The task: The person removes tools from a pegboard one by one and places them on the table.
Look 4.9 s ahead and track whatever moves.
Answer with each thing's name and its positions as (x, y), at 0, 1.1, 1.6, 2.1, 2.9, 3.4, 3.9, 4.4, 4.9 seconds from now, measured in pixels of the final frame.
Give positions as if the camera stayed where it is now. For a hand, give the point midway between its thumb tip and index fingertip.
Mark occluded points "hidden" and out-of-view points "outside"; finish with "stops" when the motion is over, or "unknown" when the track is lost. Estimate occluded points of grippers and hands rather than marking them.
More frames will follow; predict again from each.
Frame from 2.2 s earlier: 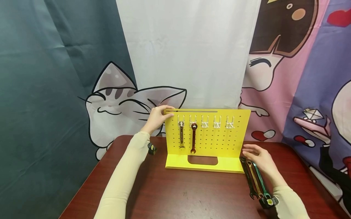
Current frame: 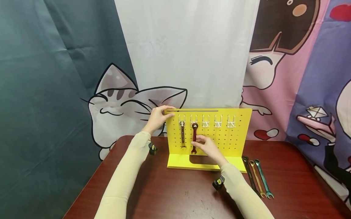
red combination wrench: (195, 138) (195, 142) (195, 142) (198, 144) (228, 140) (251, 142) (270, 151) (276, 161) (277, 170)
right hand: (192, 142) (193, 137) (192, 137) (195, 137) (227, 132) (251, 132) (270, 139) (275, 148) (274, 157)

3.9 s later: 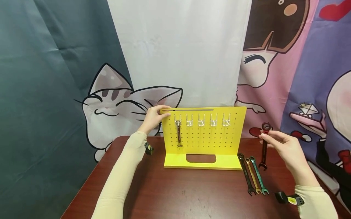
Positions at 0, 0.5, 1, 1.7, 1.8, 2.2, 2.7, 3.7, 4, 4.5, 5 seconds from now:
red combination wrench: (264, 148) (271, 158) (271, 167) (268, 172) (268, 173) (267, 174) (265, 173) stops
right hand: (264, 136) (269, 145) (269, 154) (265, 160) (266, 160) (265, 162) (262, 164) stops

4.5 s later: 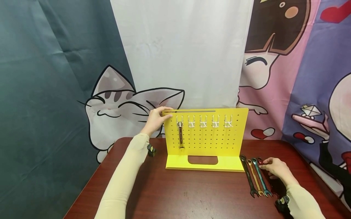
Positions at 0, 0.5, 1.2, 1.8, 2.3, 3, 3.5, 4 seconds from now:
right hand: (263, 166) (263, 165) (246, 150) (224, 142) (207, 138) (188, 138) (180, 139) (177, 139)

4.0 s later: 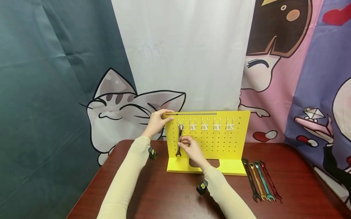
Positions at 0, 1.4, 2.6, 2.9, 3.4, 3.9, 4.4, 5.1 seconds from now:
silver combination wrench: (180, 141) (182, 143) (198, 146) (213, 145) (246, 141) (276, 153) (282, 162) (281, 177)
right hand: (179, 142) (181, 142) (197, 145) (213, 142) (246, 138) (275, 147) (281, 157) (281, 172)

